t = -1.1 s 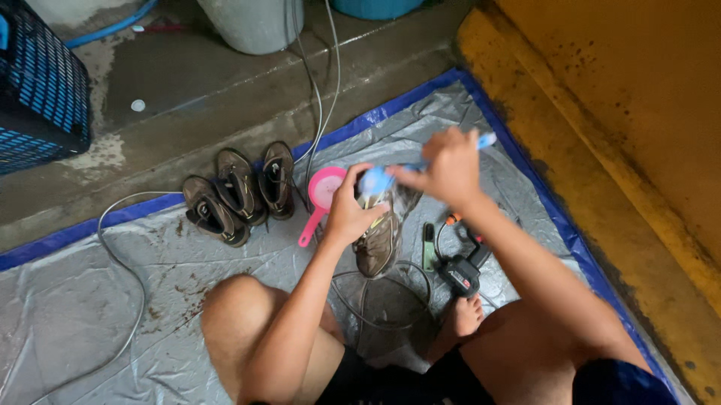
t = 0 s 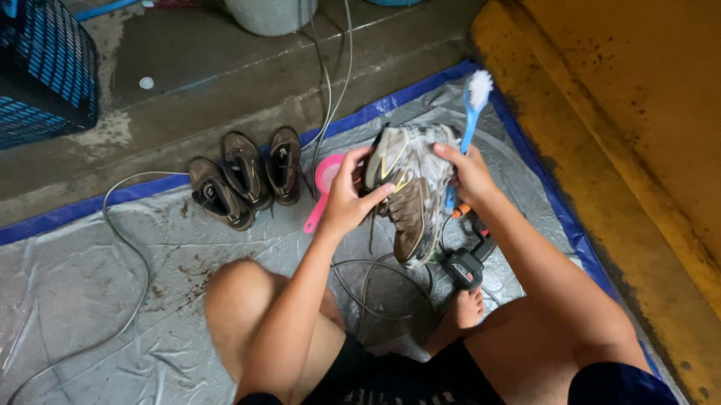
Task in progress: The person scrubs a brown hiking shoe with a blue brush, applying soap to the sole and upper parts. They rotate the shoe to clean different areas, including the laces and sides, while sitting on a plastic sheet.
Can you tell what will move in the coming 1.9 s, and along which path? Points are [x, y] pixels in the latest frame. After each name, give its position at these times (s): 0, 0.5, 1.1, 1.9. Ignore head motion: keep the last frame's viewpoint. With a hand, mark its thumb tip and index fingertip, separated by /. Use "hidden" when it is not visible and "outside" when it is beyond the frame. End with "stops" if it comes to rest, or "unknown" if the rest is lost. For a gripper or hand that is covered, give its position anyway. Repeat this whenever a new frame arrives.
soapy brown hiking shoe: [412, 189] [414, 185] [420, 170] [430, 179]
blue scrub brush: [466, 137] [471, 133] [487, 130] [489, 128]
left hand: [392, 187]/[370, 147] [395, 189]/[378, 150] [410, 195]/[360, 160] [380, 170]/[377, 177]
right hand: [436, 148]/[443, 152] [439, 142]/[445, 146] [458, 129]/[461, 142] [463, 129]/[463, 146]

